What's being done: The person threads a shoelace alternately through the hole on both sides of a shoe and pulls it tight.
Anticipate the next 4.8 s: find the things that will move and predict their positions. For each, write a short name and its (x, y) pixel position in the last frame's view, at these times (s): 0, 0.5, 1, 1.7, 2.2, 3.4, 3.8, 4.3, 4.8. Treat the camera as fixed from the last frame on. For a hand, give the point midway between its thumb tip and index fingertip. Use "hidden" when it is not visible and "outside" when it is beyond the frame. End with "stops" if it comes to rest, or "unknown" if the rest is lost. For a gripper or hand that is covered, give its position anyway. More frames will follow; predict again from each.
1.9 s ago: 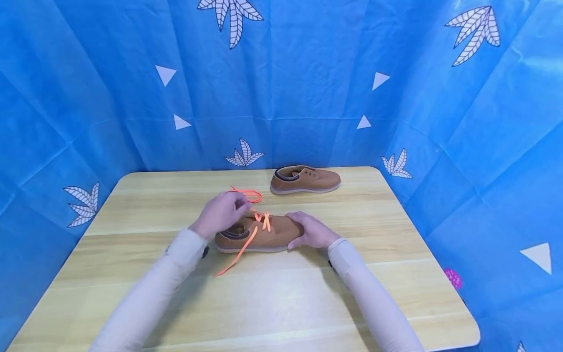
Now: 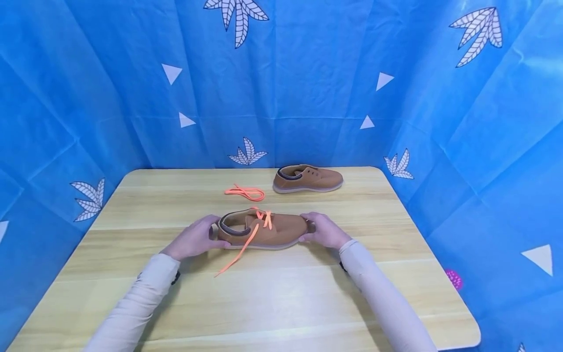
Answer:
brown shoe with criss-crossed orange lace: (262, 231) (262, 220) (263, 210) stops
brown shoe with open eyelets: (308, 180) (308, 180) (308, 180) (305, 181) (298, 181) (273, 183) (267, 172) (259, 166) (260, 182)
orange shoelace: (245, 193) (245, 193) (245, 193) (245, 193) (235, 187) (228, 186) (219, 188) stops
left hand: (224, 235) (225, 224) (228, 215) (222, 196) (225, 185) (229, 180) (224, 173) (219, 170) (218, 184)
right hand: (295, 229) (293, 220) (293, 210) (331, 175) (327, 176) (301, 182) (297, 171) (293, 166) (297, 179)

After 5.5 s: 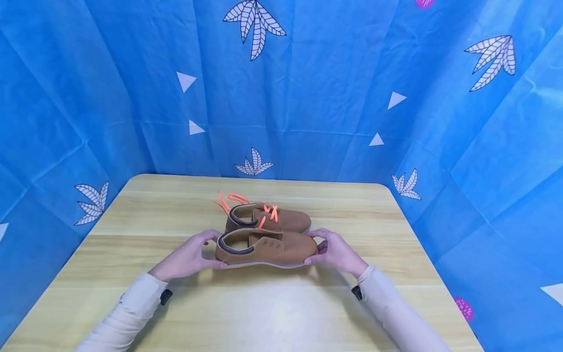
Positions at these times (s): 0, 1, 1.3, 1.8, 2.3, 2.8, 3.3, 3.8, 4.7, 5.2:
brown shoe with criss-crossed orange lace: (268, 219) (273, 213) stops
orange shoelace: (228, 200) (228, 200) (228, 200) (228, 200) (228, 200) (232, 198) (229, 212) (219, 224) (213, 224) (224, 208)
left hand: (224, 255) (229, 245) (230, 247) (232, 250) (216, 219) (226, 204) (214, 219) (201, 224) (207, 220) (218, 199)

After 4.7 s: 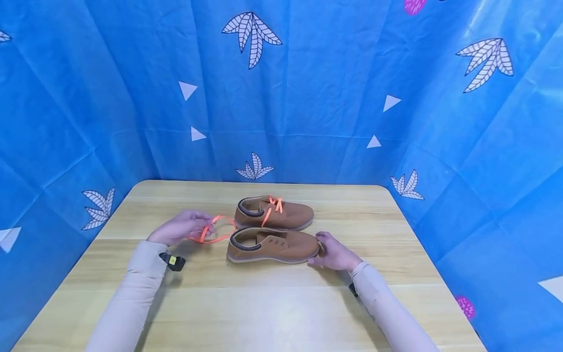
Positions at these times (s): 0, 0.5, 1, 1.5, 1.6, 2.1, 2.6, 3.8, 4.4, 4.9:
orange shoelace: (212, 225) (219, 206) (276, 216) (287, 233) (288, 235) (280, 233) (279, 227) (275, 233) (285, 245) (293, 250)
left hand: (208, 223) (217, 201) (267, 215) (280, 230) (279, 231) (265, 236) (250, 233) (232, 232) (251, 237) (266, 243)
right hand: (308, 250) (308, 248) (307, 248) (299, 222) (289, 219) (280, 236) (300, 230) (344, 239) (314, 222) (273, 248)

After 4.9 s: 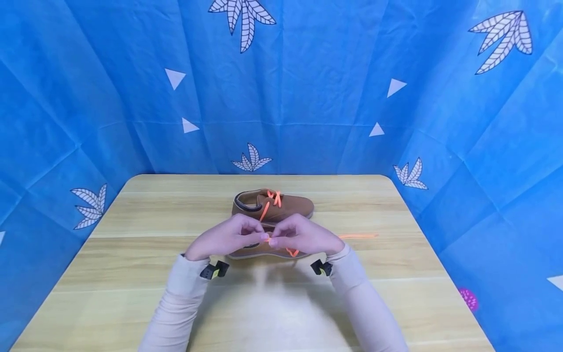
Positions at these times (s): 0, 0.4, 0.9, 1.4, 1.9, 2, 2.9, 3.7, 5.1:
orange shoelace: (290, 251) (292, 242) (294, 272) (291, 276) (295, 277) stops
left hand: (262, 243) (250, 239) (255, 242) (262, 247) (266, 247) (267, 243) (274, 233) (277, 241) (273, 227)
right hand: (269, 247) (290, 245) (280, 249) (265, 252) (272, 252) (273, 250) (282, 252) (278, 249) (275, 233)

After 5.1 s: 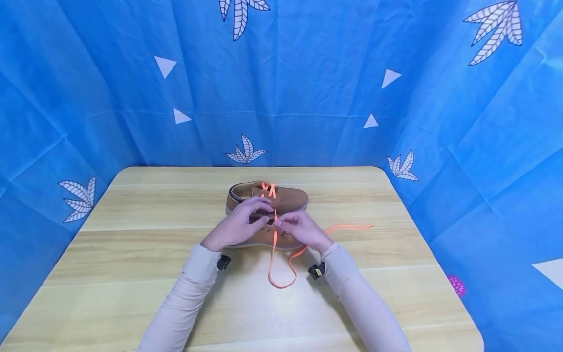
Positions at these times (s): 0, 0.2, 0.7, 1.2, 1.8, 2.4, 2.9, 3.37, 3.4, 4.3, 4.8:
orange shoelace: (292, 268) (291, 266) (291, 266) (290, 266) (290, 266) (290, 266) (286, 269) (281, 272) (281, 272) (272, 250) (275, 240)
right hand: (270, 225) (272, 217) (277, 219) (275, 222) (275, 215) (270, 215) (272, 204) (268, 198) (268, 197) (271, 182) (269, 162)

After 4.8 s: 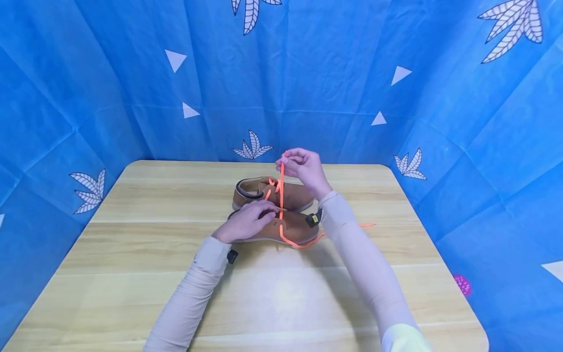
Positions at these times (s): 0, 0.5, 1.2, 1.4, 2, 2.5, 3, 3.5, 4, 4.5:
orange shoelace: (282, 236) (282, 227) (282, 214) (281, 214) (282, 213) (281, 214) (281, 214) (284, 235) (280, 223) (281, 223)
right hand: (278, 158) (277, 143) (288, 134) (298, 135) (302, 135) (308, 148) (301, 161) (270, 243) (248, 320) (281, 254)

